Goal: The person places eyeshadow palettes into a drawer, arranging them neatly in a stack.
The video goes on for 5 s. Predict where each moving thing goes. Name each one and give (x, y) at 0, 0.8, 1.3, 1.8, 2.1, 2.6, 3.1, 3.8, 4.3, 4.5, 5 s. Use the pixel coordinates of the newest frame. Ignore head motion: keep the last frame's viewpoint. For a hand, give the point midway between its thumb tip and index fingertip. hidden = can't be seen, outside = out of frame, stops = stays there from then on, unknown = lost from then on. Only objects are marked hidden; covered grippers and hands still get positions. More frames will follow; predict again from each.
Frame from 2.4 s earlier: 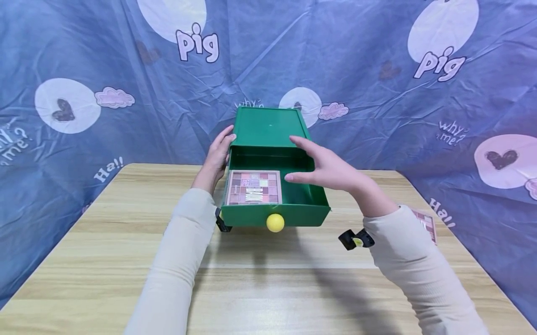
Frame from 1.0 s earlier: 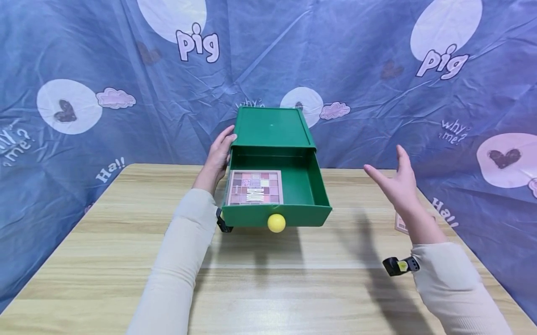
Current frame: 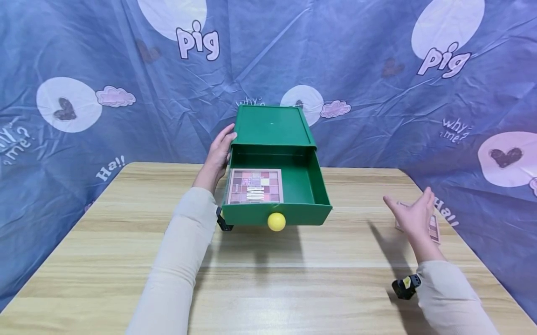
pink eyeshadow palette: (420, 222) (420, 222) (418, 219) (418, 220) (417, 221) (412, 219) (397, 211) (374, 194) (363, 175) (361, 169) (357, 153)
right hand: (418, 192) (427, 215) (430, 225) (431, 229) (432, 232) (426, 231) (414, 222) (392, 206) (384, 188) (384, 180) (387, 164)

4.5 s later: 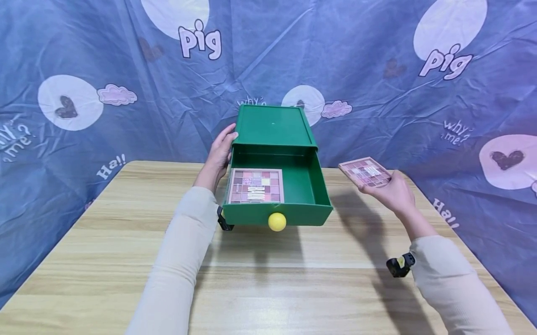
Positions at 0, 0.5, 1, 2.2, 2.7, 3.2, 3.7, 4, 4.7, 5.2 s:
pink eyeshadow palette: (366, 173) (366, 158) (361, 148) (323, 145) (296, 152) (274, 168) (262, 180) (260, 181) stops
right hand: (385, 181) (388, 165) (381, 157) (347, 148) (321, 155) (299, 168) (286, 175) (283, 177) (281, 183) (279, 176)

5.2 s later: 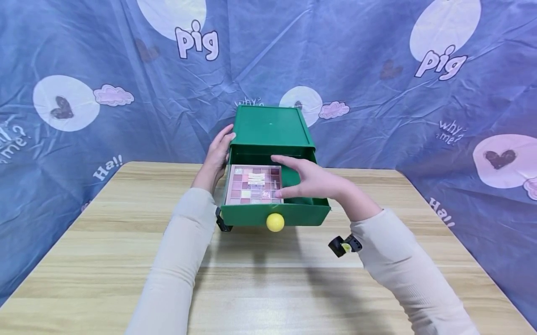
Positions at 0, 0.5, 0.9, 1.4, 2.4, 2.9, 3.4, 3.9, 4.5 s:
green drawer with yellow knob: (275, 190) (275, 190) (275, 190) (275, 190) (277, 191) (276, 185) (275, 172) (275, 166) (274, 161)
right hand: (277, 176) (289, 178) (305, 195) (318, 225) (279, 234) (279, 224) (280, 205) (277, 187) (274, 172)

